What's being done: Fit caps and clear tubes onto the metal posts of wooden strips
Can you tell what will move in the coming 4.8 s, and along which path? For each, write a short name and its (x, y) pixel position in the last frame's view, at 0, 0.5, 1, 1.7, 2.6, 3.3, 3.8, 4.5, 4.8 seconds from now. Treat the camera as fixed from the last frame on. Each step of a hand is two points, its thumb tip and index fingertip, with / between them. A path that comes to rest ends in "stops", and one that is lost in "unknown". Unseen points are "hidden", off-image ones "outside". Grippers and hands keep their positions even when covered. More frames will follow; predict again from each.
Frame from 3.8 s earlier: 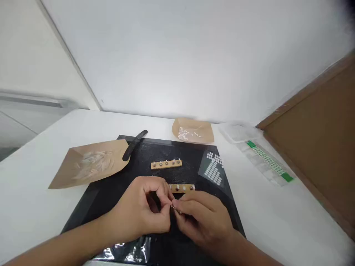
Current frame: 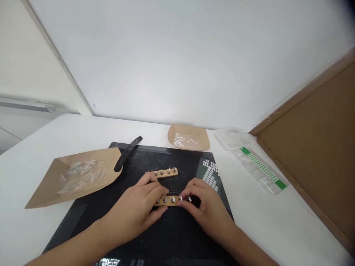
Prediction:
metal post with white tip: (190, 199) (189, 199) (198, 189) (176, 241) (174, 243) (181, 226) (176, 239) (176, 230) (176, 230)
left hand: (164, 204)/(170, 197) (163, 204)/(166, 198) (163, 207)/(167, 198) (174, 240)/(186, 236) (169, 232)/(176, 237) (171, 221)/(180, 218) (171, 228)/(180, 230) (172, 222)/(181, 223) (170, 218)/(182, 225)
right hand: (180, 200)/(181, 201) (186, 201)/(186, 198) (193, 185)/(194, 190) (173, 250)/(179, 241) (175, 242)/(179, 234) (180, 220)/(179, 221) (180, 220)/(179, 237) stops

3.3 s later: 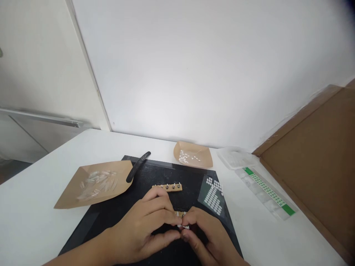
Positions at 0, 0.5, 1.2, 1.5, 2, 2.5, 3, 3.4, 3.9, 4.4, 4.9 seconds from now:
metal post with white tip: (185, 228) (180, 236) (180, 230) (179, 229) (174, 231) (172, 233) (176, 227) (180, 221) (182, 227) (183, 232) (184, 230)
left hand: (175, 229)/(183, 225) (176, 235)/(184, 235) (176, 230)/(184, 229) (175, 225)/(185, 230) (172, 226)/(166, 240) (167, 230)/(161, 240) (173, 226)/(177, 232) (175, 219)/(181, 224) (175, 224)/(181, 230) (174, 228)/(182, 229) (177, 228)/(182, 227)
right hand: (184, 231)/(182, 233) (183, 229)/(182, 250) (183, 232)/(182, 246) (183, 231)/(182, 247) (176, 234)/(178, 250) (176, 232)/(180, 254) (184, 222)/(184, 251) (187, 216)/(185, 242) (188, 222)/(186, 252) (187, 223)/(178, 243) (183, 234)/(180, 238)

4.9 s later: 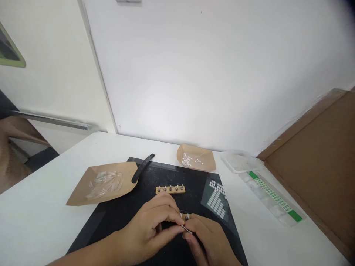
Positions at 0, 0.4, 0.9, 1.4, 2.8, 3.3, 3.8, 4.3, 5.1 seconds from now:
metal post with white tip: (187, 230) (186, 227) (185, 222) (183, 226) (182, 231) (180, 234) (181, 230) stops
left hand: (180, 227)/(185, 227) (180, 225)/(186, 225) (178, 226)/(190, 225) (177, 226)/(186, 228) (175, 232)/(187, 232) (174, 230)/(181, 241) (175, 230)/(183, 236) (175, 230)/(183, 231) (178, 223)/(181, 233)
right hand: (186, 234)/(183, 238) (185, 232)/(184, 240) (188, 227)/(188, 244) (185, 226)/(189, 249) (182, 234)/(192, 253) (181, 239)/(193, 257) (182, 235)/(190, 253) (182, 234)/(192, 251) (180, 232)/(191, 250)

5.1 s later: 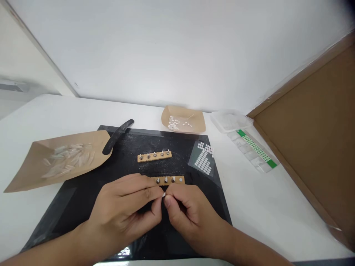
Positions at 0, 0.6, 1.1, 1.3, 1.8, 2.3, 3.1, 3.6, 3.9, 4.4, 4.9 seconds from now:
left hand: (160, 192)/(164, 202) (158, 192)/(168, 198) (159, 194)/(169, 196) (159, 194)/(167, 198) (156, 195)/(162, 203) (158, 197)/(165, 206) (160, 195)/(170, 195) (154, 202)/(162, 205) (159, 195)/(166, 200) (161, 202)/(169, 198) (160, 195)/(171, 193)
right hand: (164, 200)/(177, 214) (163, 197)/(177, 215) (165, 197)/(175, 212) (164, 199)/(176, 213) (161, 205)/(175, 216) (163, 199)/(175, 218) (168, 197)/(169, 213) (168, 199)/(168, 213) (168, 199)/(159, 204) (170, 194)/(166, 192) (167, 203)/(164, 192)

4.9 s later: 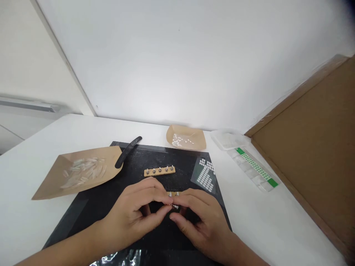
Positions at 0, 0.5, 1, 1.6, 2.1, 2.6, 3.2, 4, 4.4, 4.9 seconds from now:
metal post with white tip: (175, 206) (171, 204) (171, 209) (172, 207) (170, 205) (170, 203) (169, 203) (164, 204) stops
left hand: (166, 207)/(176, 204) (165, 205)/(173, 201) (162, 208)/(176, 210) (166, 205)/(180, 204) (164, 205)/(178, 204) (164, 205)/(174, 202) (163, 205)/(172, 206) (160, 207)/(159, 212) (161, 210)/(159, 212) (164, 208)/(165, 205)
right hand: (171, 215)/(169, 204) (177, 204)/(171, 202) (176, 210)/(171, 210) (175, 209)/(173, 210) (179, 204)/(176, 208) (181, 202)/(174, 204) (179, 202)/(174, 206) (174, 203)/(167, 206) (173, 204)/(167, 208) (175, 206)/(170, 208)

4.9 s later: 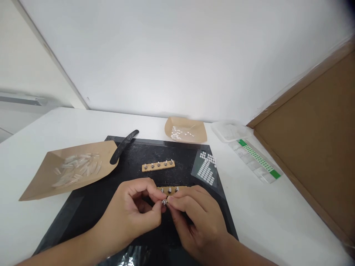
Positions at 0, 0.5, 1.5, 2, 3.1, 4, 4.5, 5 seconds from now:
metal post with white tip: (165, 202) (167, 207) (172, 210) (195, 174) (186, 190) stops
left hand: (163, 205)/(164, 203) (165, 211)/(169, 208) (167, 211)/(173, 206) (158, 188)/(165, 189) (153, 180)/(161, 180) (153, 178)/(158, 179) (153, 177)/(158, 178) (155, 180)/(159, 183)
right hand: (175, 203)/(170, 207) (177, 206)/(172, 210) (174, 208)/(169, 207) (193, 175)/(193, 177) (188, 191)/(183, 191) (188, 194)/(184, 189) (189, 191)/(187, 190) (189, 191)/(188, 192)

